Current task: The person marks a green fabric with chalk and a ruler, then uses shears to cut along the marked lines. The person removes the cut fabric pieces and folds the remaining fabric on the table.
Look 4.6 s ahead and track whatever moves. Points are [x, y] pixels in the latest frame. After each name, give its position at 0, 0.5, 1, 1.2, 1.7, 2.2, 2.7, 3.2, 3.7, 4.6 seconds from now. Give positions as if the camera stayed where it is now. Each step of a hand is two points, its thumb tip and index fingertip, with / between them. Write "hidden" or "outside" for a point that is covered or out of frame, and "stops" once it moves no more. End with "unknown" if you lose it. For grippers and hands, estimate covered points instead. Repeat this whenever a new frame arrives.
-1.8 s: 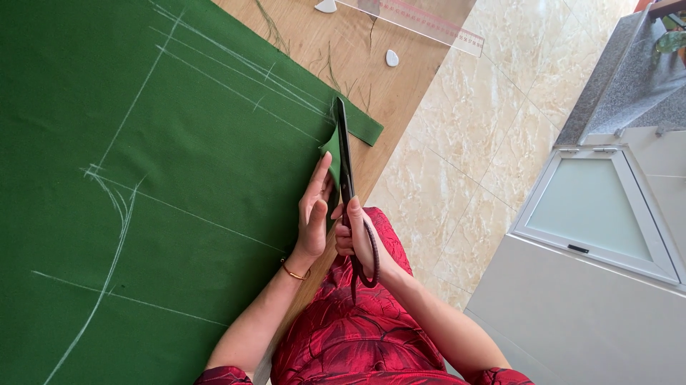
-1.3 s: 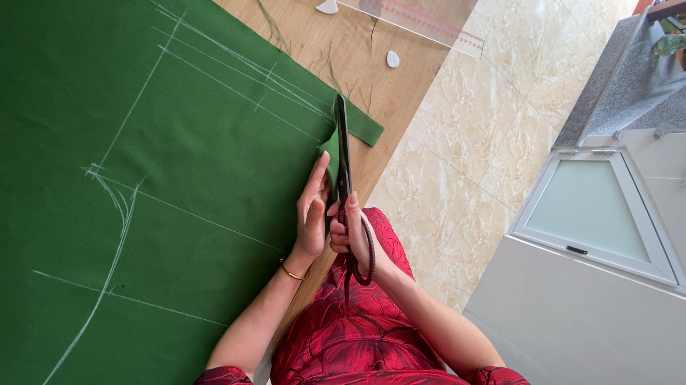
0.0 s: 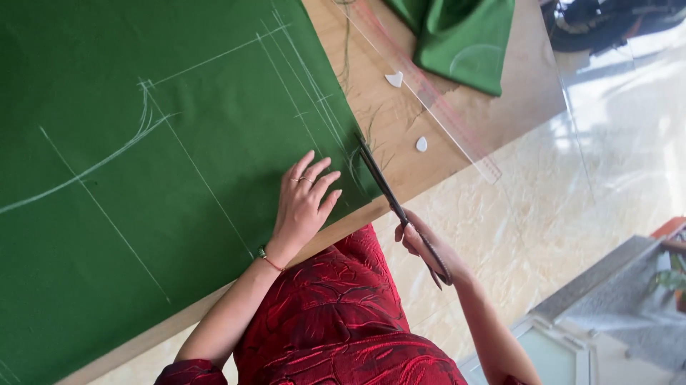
large black tailor's shears: [394, 204] [392, 190] [390, 188] [388, 185] [380, 177] [372, 161] [366, 145] [366, 145] [357, 126] [346, 108]
left hand: [340, 190]/[339, 174] [343, 173]/[326, 140] stops
right hand: [406, 225]/[391, 215] [401, 207]/[385, 204] [400, 202]/[384, 209] [399, 200]/[384, 207] [390, 188]/[377, 202] [379, 171]/[373, 189] [369, 155]/[367, 172] [374, 152]/[366, 172] [363, 134]/[358, 155] [350, 112]/[347, 137]

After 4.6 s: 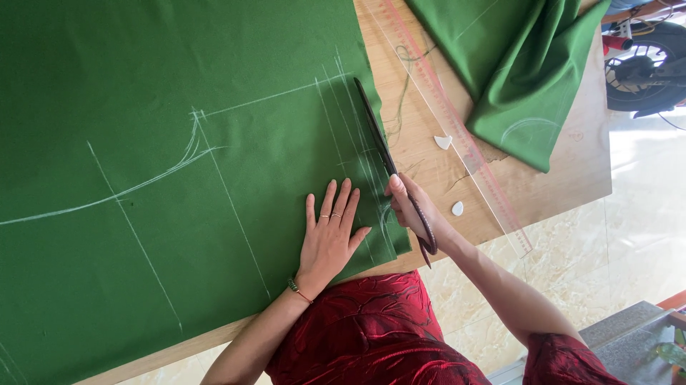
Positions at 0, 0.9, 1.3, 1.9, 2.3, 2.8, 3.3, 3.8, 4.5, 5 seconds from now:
large black tailor's shears: [390, 167] [385, 151] [383, 146] [430, 117] [434, 56] [407, 34] [406, 40] [391, 44] [361, 54] [346, 56]
right hand: [395, 174]/[385, 194] [390, 158]/[383, 180] [386, 150]/[380, 175] [448, 117]/[439, 146] [457, 61]/[465, 76] [429, 41]/[400, 51] [425, 47]/[394, 46] [409, 56]/[408, 58] [371, 65]/[388, 61] [358, 67]/[380, 62]

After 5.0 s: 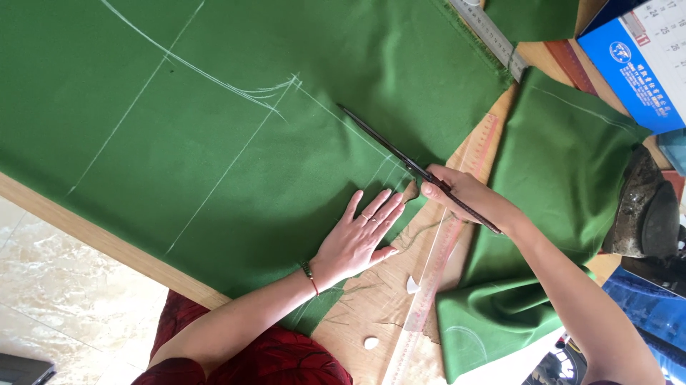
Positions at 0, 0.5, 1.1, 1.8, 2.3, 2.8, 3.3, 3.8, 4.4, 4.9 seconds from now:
large black tailor's shears: [420, 171] [395, 152] [381, 141] [374, 135] [373, 136] [366, 133] [383, 110] [381, 37] [370, 38] [371, 39]
left hand: [395, 250]/[404, 205] [395, 250]/[403, 204] [394, 250]/[402, 204] [393, 250]/[400, 204] [392, 251]/[400, 205] [391, 248]/[402, 207] [343, 169]/[327, 123] [349, 160]/[322, 104] stops
right hand: [419, 187]/[433, 200] [392, 166]/[409, 178] [379, 159]/[392, 166] [373, 152]/[388, 162] [370, 151]/[390, 167] [364, 142]/[380, 161] [378, 137]/[402, 123] [402, 56]/[385, 42] [392, 55]/[373, 45] [394, 58]/[374, 45]

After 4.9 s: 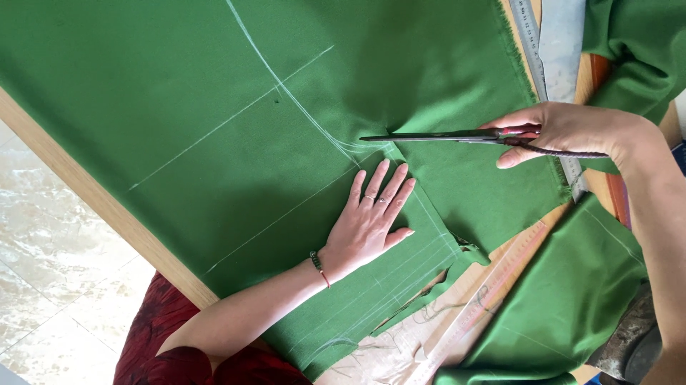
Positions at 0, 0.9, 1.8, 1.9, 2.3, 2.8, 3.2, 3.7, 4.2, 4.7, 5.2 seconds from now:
large black tailor's shears: [479, 136] [477, 145] [459, 151] [458, 152] [442, 160] [434, 167] [421, 171] [410, 179] [394, 176] [387, 174] [368, 163]
left hand: [417, 232]/[414, 179] [417, 232]/[414, 178] [416, 231]/[414, 179] [416, 232]/[413, 178] [415, 232]/[414, 178] [410, 230]/[412, 180] [411, 231]/[412, 181] [409, 230]/[411, 181] [406, 234]/[411, 186] [380, 244]/[390, 201] [355, 234]/[379, 192]
right hand: [500, 166]/[476, 138] [496, 169]/[482, 148] [469, 175]/[469, 174] [469, 177]/[471, 177] [448, 185]/[458, 183] [439, 185]/[448, 181] [422, 191]/[429, 189] [408, 192]/[425, 214] [389, 192]/[402, 213] [382, 196]/[400, 218] [351, 175]/[377, 199]

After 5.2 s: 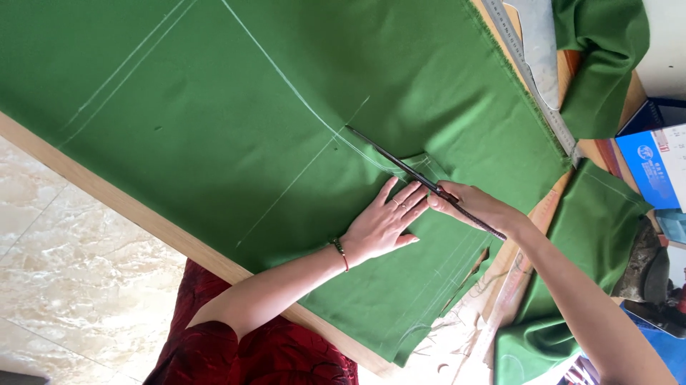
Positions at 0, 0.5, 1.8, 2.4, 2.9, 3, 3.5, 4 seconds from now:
large black tailor's shears: [426, 183] [419, 181] [415, 184] [408, 181] [402, 179] stops
left hand: [416, 238]/[428, 200] [415, 239]/[425, 203] [383, 232]/[401, 196] stops
right hand: [417, 196]/[437, 209] [410, 195]/[432, 211] [410, 204]/[418, 207] [408, 204]/[408, 194] [402, 203]/[400, 192] stops

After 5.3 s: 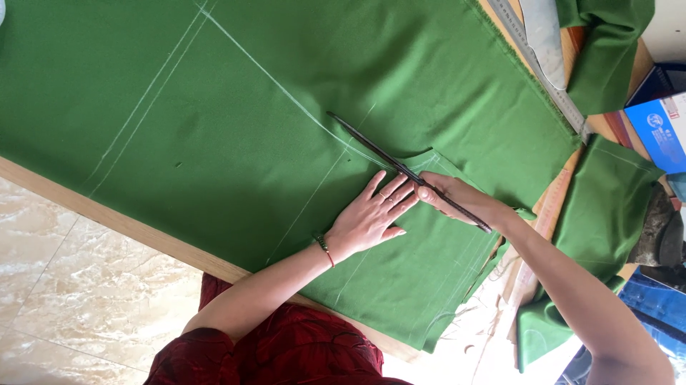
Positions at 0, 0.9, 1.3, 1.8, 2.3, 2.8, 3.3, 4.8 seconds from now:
large black tailor's shears: [406, 171] [381, 155] [370, 147] [355, 136] [340, 122] [329, 113] [315, 96] [289, 71]
right hand: [416, 189]/[426, 202] [382, 169]/[396, 186] [370, 161]/[385, 184] [357, 150]/[370, 171] [339, 138]/[358, 158] [329, 129]/[346, 152] [312, 111]/[330, 135] [280, 84]/[310, 113]

